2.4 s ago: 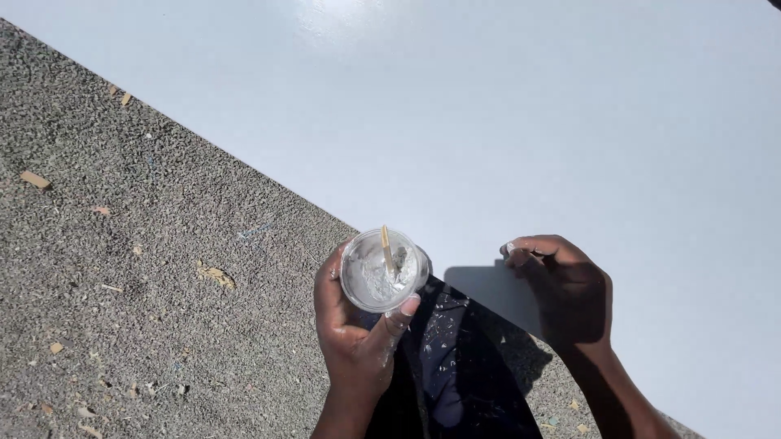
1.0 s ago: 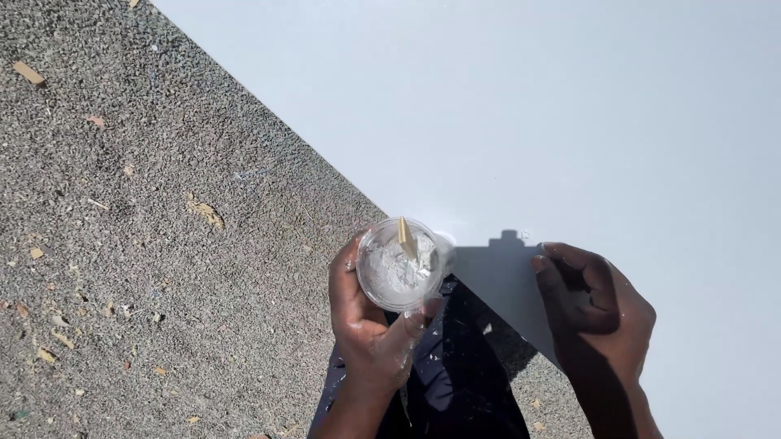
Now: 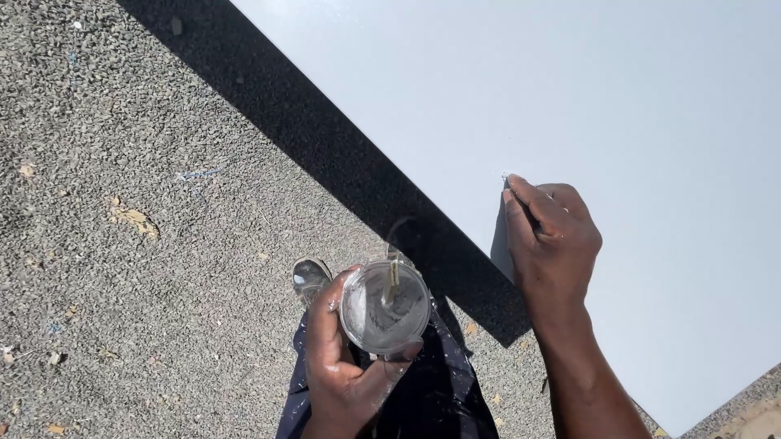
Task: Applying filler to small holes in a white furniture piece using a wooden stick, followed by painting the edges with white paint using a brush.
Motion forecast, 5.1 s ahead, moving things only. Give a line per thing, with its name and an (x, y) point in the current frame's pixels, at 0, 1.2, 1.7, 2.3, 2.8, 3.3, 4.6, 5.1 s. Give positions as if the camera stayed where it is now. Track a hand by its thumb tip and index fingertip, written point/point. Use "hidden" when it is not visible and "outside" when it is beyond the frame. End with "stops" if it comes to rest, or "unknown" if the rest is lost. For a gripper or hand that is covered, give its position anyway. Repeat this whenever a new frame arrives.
clear plastic filler cup with wooden stick: (384, 307) (372, 310) (387, 302) (387, 286) (495, 278) (659, 181) outside outside
left hand: (416, 346)/(351, 272) (402, 350)/(342, 276) (413, 343)/(354, 271) (411, 323)/(355, 257) (502, 322)/(467, 234) (686, 226)/(632, 139) outside outside
right hand: (511, 195)/(512, 179) (514, 166)/(522, 187) (494, 175)/(514, 193) (519, 191)/(519, 178) (535, 289)/(541, 284) (726, 208)/(727, 208) (709, 22)/(703, 6) outside

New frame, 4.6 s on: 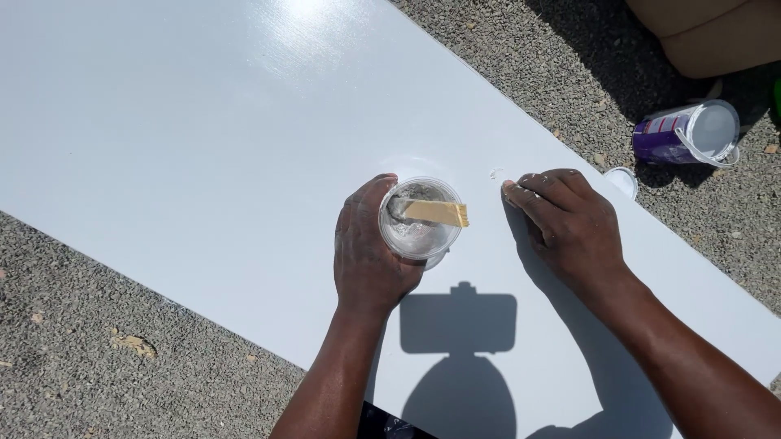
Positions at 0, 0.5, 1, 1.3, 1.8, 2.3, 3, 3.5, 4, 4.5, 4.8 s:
clear plastic filler cup with wooden stick: (420, 219) (423, 224) (427, 223) (431, 222) (429, 220) (428, 215) (220, 212) outside outside outside outside
left hand: (428, 226)/(389, 183) (434, 224)/(394, 182) (438, 223)/(395, 182) (435, 223)/(397, 184) (425, 224)/(397, 180) (421, 224)/(398, 184) (233, 242)/(216, 194) outside outside outside outside
right hand: (524, 202)/(513, 194) (505, 177)/(503, 171) (523, 205)/(511, 194) (506, 190)/(503, 175) (521, 202)/(513, 193) (499, 224)/(493, 234) (342, 234)/(349, 237) (8, 148)/(43, 162) outside outside outside

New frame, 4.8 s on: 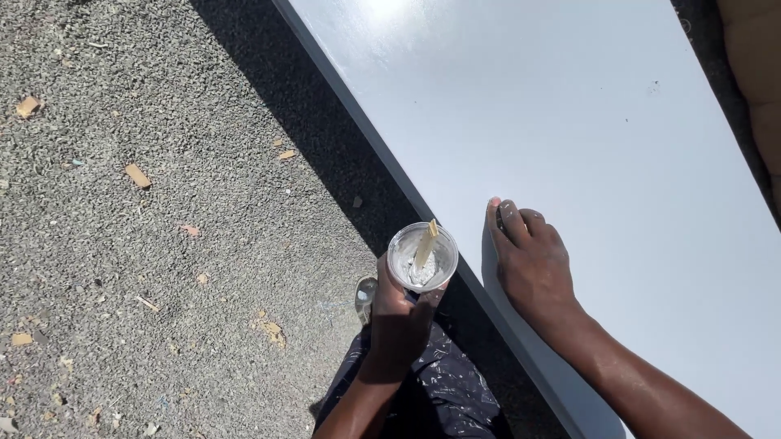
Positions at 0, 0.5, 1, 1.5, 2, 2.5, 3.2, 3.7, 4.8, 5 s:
clear plastic filler cup with wooden stick: (421, 257) (408, 267) (424, 263) (467, 226) (471, 215) (340, 279) outside outside outside outside
left hand: (436, 287)/(407, 247) (431, 291)/(392, 253) (424, 290)/(394, 251) (470, 252)/(441, 207) (483, 237)/(442, 202) (361, 318)/(340, 236) outside unknown
right hand: (519, 238)/(495, 204) (509, 240)/(505, 220) (469, 272)/(469, 264) (515, 238)/(513, 235) (498, 222)/(497, 215) (375, 286)/(374, 281) outside outside outside outside

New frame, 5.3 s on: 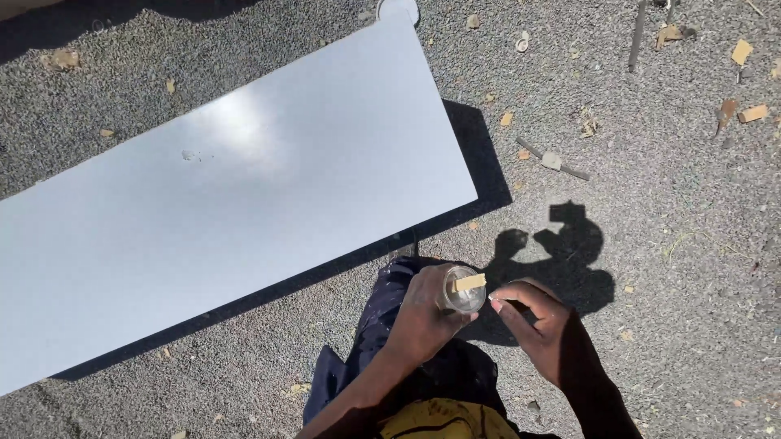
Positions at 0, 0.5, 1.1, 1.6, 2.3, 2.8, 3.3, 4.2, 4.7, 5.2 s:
clear plastic filler cup with wooden stick: (463, 290) (495, 207) (681, 82) (729, 64) (734, 73) (721, 79) (753, 56) outside outside outside
left hand: (476, 318)/(459, 270) (516, 226)/(484, 188) (740, 93)/(663, 72) (779, 67)/(717, 54) outside/(716, 68) (774, 97)/(693, 63) outside/(725, 27) outside outside outside
right hand: (496, 305)/(489, 302) (539, 216)/(529, 222) (713, 57)/(684, 63) outside/(735, 67) outside/(761, 55) outside/(756, 45) outside outside outside outside

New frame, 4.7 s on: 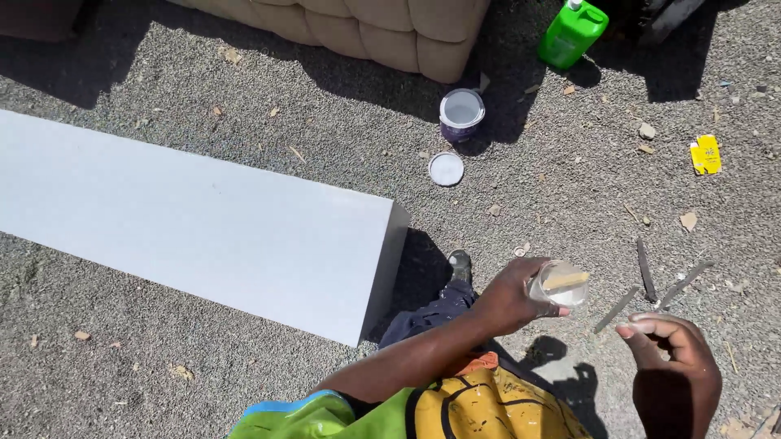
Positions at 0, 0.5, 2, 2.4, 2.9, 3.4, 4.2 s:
clear plastic filler cup with wooden stick: (559, 285) (612, 170) (592, 63) (585, 81) (525, 84) (515, 80) (508, 113)
left hand: (560, 313)/(552, 261) (616, 181)/(610, 135) (655, 37)/(587, 43) (635, 64)/(572, 63) (544, 77)/(500, 65) (497, 62)/(486, 74) (507, 120)/(506, 126)
right hand: (625, 329)/(633, 330) (673, 164)/(680, 176) (661, 12)/outside (635, 36)/(623, 44) (547, 34)/(526, 50) (529, 55)/(523, 64) (520, 109)/(515, 106)

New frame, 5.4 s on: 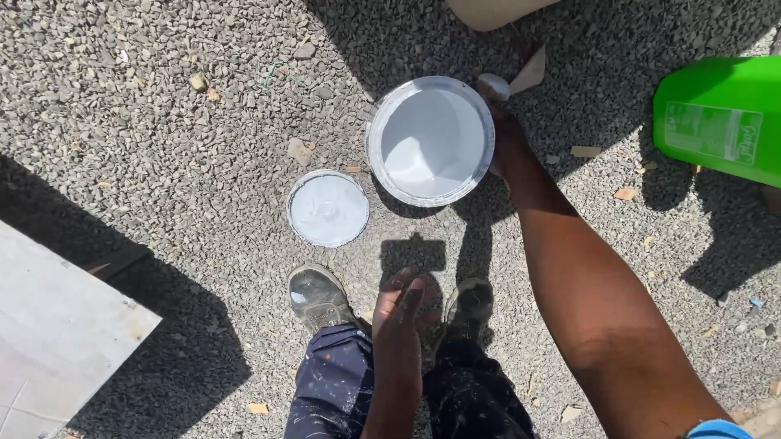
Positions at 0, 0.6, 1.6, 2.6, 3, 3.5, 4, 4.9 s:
purple paint can: (430, 141) (430, 141) (417, 197) outside outside outside outside outside
small paint brush with white head: (493, 88) (542, 120) outside outside outside outside outside outside
left hand: (416, 282)/(415, 269) (389, 206)/(375, 195) (372, 277)/(345, 223) outside outside outside outside outside
right hand: (481, 114)/(474, 103) (557, 140)/(557, 141) (520, 325)/(492, 313) outside outside outside outside outside

